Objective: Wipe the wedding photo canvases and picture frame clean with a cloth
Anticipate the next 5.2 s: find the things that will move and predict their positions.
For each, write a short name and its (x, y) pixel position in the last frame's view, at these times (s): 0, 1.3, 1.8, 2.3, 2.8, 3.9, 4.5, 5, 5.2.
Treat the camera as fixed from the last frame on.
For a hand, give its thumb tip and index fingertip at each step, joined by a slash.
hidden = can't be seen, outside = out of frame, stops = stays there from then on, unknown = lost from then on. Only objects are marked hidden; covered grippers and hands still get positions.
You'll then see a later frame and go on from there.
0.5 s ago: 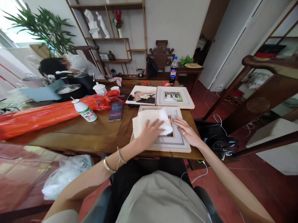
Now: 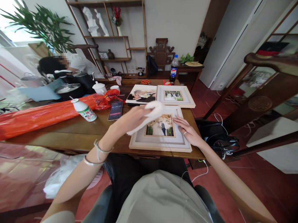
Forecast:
white cleaning cloth: (146, 116) (142, 114) (142, 116) (143, 131) (143, 108) (148, 107) (150, 136) (161, 107) (170, 111)
left hand: (146, 116)/(153, 116) (151, 123)/(151, 123) (150, 125)/(150, 120) (146, 141)/(152, 140) (149, 118)/(152, 114) (154, 116)/(159, 111) (158, 147)/(164, 142) (167, 114)/(170, 111) (176, 118)/(177, 117)

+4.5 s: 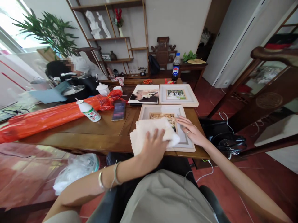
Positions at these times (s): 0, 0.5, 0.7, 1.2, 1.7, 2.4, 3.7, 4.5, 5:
white cleaning cloth: (153, 135) (163, 107) (173, 110) (142, 115) (159, 126) (144, 120) (146, 105) (146, 106) (143, 136)
left hand: (161, 146)/(168, 141) (170, 113)/(173, 110) (179, 117)/(180, 116) (148, 122)/(154, 121) (168, 136)/(172, 133) (149, 130)/(154, 128) (150, 114)/(154, 112) (149, 113)/(153, 112) (146, 149)/(154, 146)

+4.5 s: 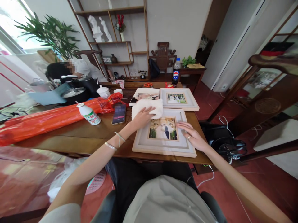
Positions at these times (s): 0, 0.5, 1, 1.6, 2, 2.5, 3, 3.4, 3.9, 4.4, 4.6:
white cleaning cloth: (147, 110) (144, 140) (146, 111) (155, 149) (152, 113) (164, 146) (163, 112) (166, 113) (160, 132) (150, 124) (154, 126)
left hand: (149, 117)/(154, 116) (147, 154)/(155, 152) (150, 119)/(154, 116) (159, 163)/(165, 159) (159, 122)/(162, 119) (168, 160)/(173, 157) (166, 121)/(173, 119) (168, 120)/(174, 121) (169, 142)/(170, 140) (160, 131)/(164, 128) (164, 135)/(167, 133)

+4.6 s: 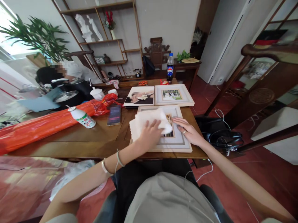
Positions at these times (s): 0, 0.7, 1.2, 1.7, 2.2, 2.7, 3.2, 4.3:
white cleaning cloth: (149, 125) (137, 106) (144, 133) (141, 111) (143, 136) (144, 111) (149, 140) (148, 135)
left hand: (160, 133)/(163, 130) (136, 119)/(148, 115) (147, 141)/(155, 140) (145, 120)/(150, 116) (146, 146)/(155, 145) (154, 119)/(154, 115) (159, 153)/(160, 151) (156, 147)/(159, 143)

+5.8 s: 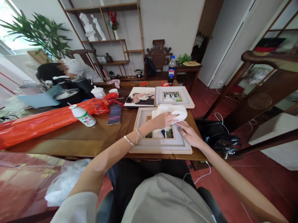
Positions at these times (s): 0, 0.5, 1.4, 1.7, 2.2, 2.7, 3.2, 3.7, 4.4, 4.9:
white cleaning cloth: (153, 127) (148, 122) (143, 107) (144, 117) (143, 121) (143, 127) (142, 117) (146, 138) (147, 112) (152, 133)

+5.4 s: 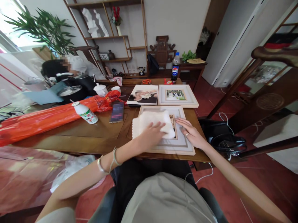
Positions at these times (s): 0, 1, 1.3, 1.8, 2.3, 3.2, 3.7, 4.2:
white cleaning cloth: (153, 125) (169, 111) (147, 114) (168, 143) (156, 114) (145, 111) (157, 131) (153, 123)
left hand: (158, 138)/(165, 136) (168, 120)/(174, 119) (152, 123)/(157, 122) (179, 158)/(180, 153) (163, 126)/(166, 123) (145, 119)/(153, 119) (162, 144)/(165, 143) (159, 135)/(163, 135)

